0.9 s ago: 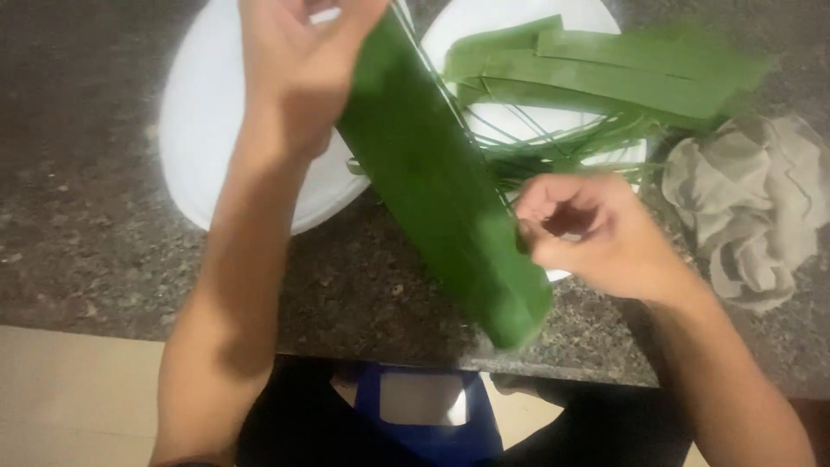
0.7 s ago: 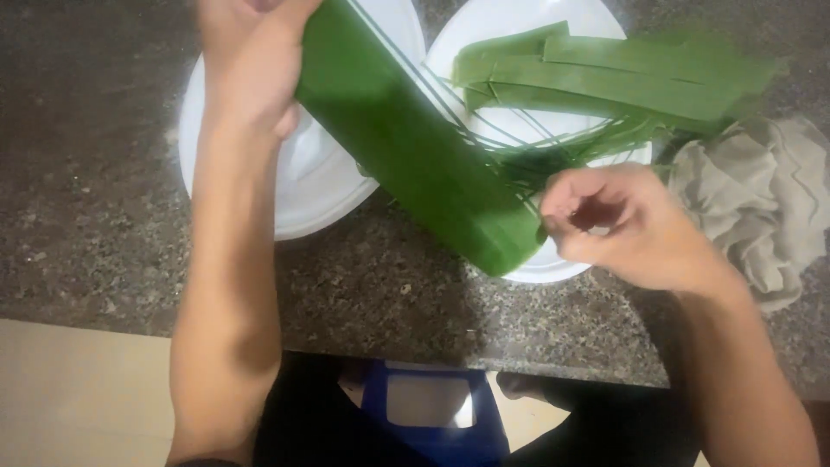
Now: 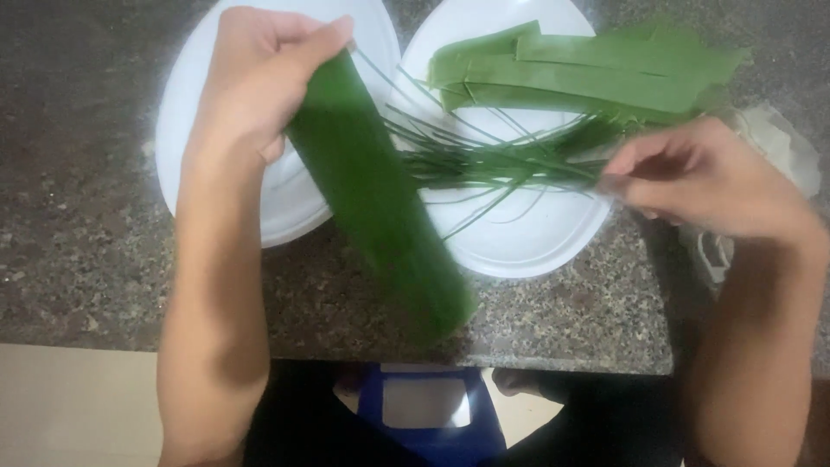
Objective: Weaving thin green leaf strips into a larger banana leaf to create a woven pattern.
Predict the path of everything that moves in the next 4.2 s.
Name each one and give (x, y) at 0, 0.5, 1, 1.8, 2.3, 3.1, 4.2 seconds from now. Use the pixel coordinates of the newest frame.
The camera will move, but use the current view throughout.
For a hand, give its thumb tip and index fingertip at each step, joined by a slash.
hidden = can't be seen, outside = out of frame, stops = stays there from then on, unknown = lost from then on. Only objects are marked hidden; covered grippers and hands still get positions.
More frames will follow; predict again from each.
large dark green banana leaf piece: (376, 188) (448, 249) (476, 280) (493, 269) (485, 268) (484, 275) (490, 266)
left hand: (349, 24)/(354, 58) (475, 76)/(485, 108) (534, 136)/(553, 116) (539, 162)/(547, 156) (544, 162)/(543, 164) (547, 167)/(546, 167) (537, 147)/(537, 149)
right hand: (614, 193)/(602, 199) (596, 130)/(567, 148) (545, 175)/(533, 188) (564, 156)/(553, 179) (561, 155)/(546, 178) (568, 168)/(550, 179) (555, 178)/(545, 197)

